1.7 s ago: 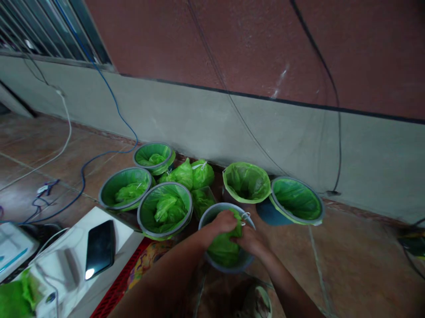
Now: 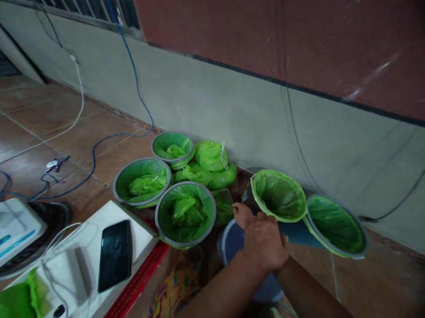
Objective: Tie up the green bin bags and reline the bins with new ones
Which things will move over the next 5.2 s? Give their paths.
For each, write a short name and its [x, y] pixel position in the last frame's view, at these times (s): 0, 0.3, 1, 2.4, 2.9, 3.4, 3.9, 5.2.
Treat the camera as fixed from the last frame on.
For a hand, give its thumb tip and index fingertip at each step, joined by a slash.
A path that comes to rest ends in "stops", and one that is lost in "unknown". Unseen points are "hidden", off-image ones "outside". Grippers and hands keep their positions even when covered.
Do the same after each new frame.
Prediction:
new green bin liner: hidden hidden [227, 196] [291, 240] hidden hidden hidden hidden

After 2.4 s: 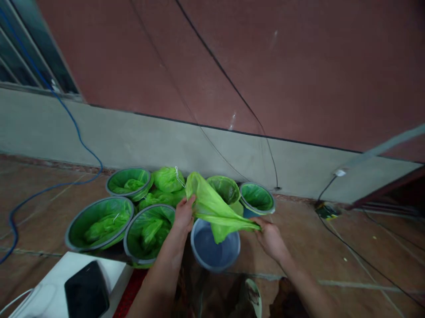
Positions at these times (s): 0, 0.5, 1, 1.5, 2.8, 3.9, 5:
new green bin liner: [216, 210] [262, 263] [271, 301] outside [321, 277] [276, 243] [222, 315]
left hand: [197, 193]/[197, 196] [244, 244]/[245, 244] [257, 264]/[268, 254] [266, 278]/[267, 279] [243, 256]/[243, 244] unknown
right hand: [257, 230]/[247, 223] [288, 242]/[280, 221] [285, 295]/[282, 292] [332, 273]/[325, 265] outside/[415, 302] outside outside

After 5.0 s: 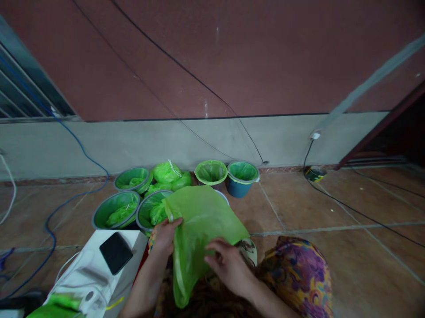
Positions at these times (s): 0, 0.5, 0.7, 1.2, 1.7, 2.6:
new green bin liner: [199, 231] [178, 263] [175, 267] [189, 258] [190, 249] [192, 233]
left hand: [184, 221]/[181, 217] [145, 258]/[146, 241] [140, 258]/[138, 240] [148, 241]/[134, 221] [148, 237]/[144, 220] [140, 223]/[142, 219]

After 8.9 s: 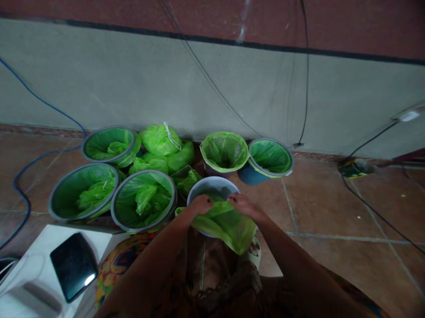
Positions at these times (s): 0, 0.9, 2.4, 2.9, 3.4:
new green bin liner: [227, 223] [222, 216] [217, 201] [216, 204] [218, 204]
left hand: [212, 203]/[211, 205] [207, 189]/[208, 194] unknown
right hand: [228, 200]/[226, 200] [228, 193]/[227, 194] [245, 200]/[240, 202] [241, 203]/[241, 202] [248, 220]/[245, 219]

